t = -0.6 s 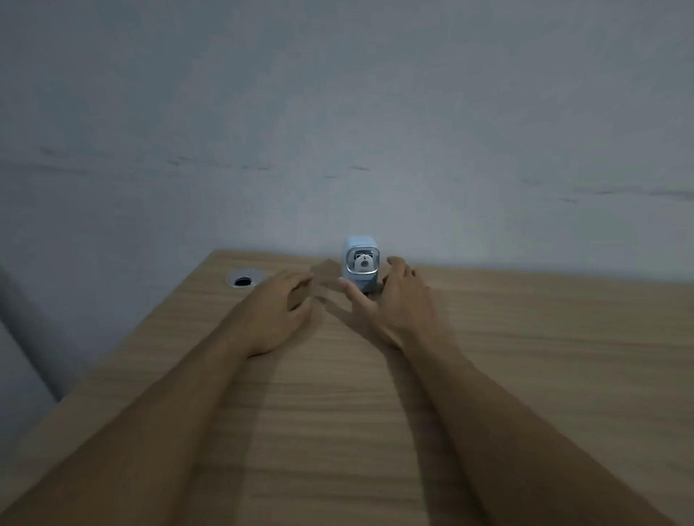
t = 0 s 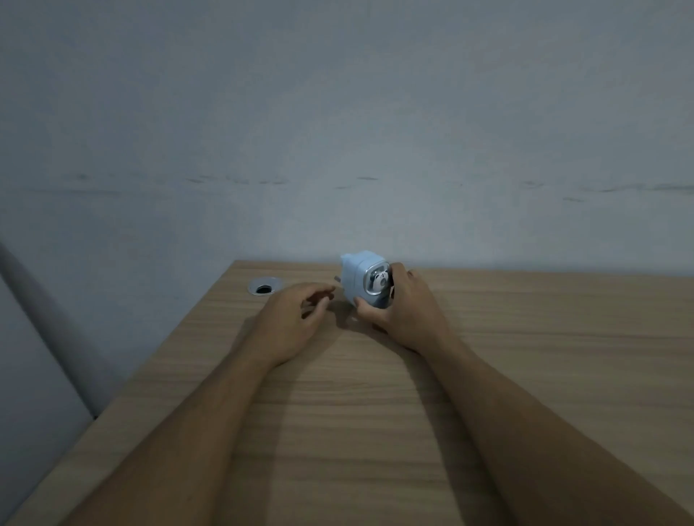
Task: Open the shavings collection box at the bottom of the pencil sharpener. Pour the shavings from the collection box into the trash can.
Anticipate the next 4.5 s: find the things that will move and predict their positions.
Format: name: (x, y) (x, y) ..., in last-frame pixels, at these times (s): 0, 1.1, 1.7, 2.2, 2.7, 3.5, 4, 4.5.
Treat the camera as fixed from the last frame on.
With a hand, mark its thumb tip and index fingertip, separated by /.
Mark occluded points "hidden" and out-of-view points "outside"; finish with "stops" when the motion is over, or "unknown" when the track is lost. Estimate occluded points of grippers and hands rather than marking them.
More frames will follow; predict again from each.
light blue pencil sharpener: (365, 279) (357, 396) (365, 395) (361, 397) (366, 409) (363, 398) stops
translucent blue shavings collection box: hidden hidden (299, 435) (273, 473) outside hidden outside outside
left hand: (326, 299)/(335, 286) (331, 456)/(336, 388) (273, 463)/(281, 403) (232, 511)/(251, 425) outside unknown
right hand: (358, 306)/(383, 289) (357, 454)/(351, 374) (362, 463)/(355, 377) (360, 481)/(361, 392) (379, 516)/(418, 408) unknown

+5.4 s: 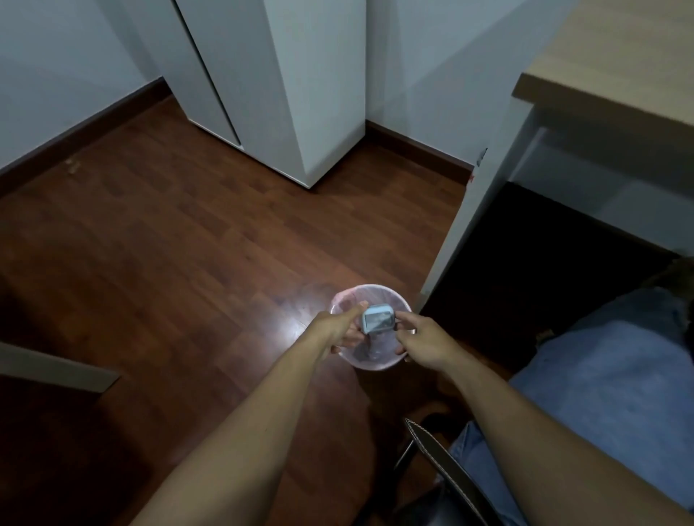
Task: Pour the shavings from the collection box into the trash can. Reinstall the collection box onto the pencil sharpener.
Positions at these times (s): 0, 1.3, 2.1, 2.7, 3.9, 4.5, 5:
translucent blue shavings collection box: (377, 319) (366, 217) (601, 4) outside outside hidden hidden
left hand: (366, 300)/(362, 328) (348, 244)/(354, 205) (582, 38)/outside outside outside outside outside
right hand: (405, 333)/(388, 315) (394, 226)/(392, 205) outside outside outside outside outside

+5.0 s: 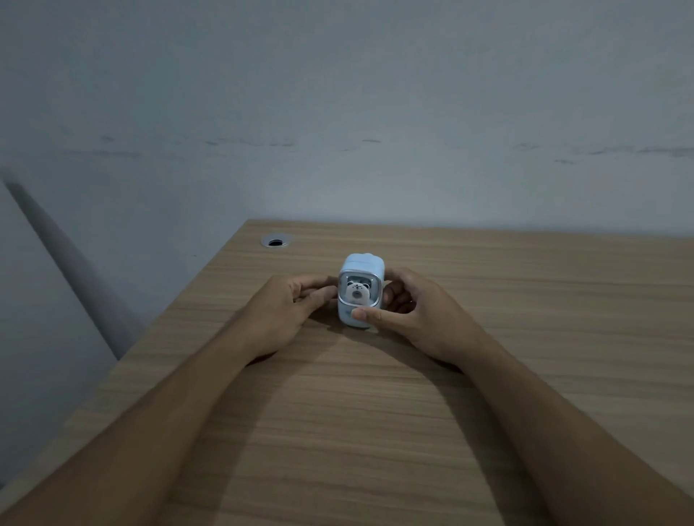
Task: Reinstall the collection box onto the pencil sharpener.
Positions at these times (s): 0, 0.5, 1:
light blue pencil sharpener: (360, 290) (370, 234) (377, 216)
left hand: (329, 291)/(343, 279) (338, 212)/(371, 227) (364, 215)/(382, 223)
right hand: (357, 314)/(365, 281) (365, 248)/(370, 227) (376, 224)/(375, 214)

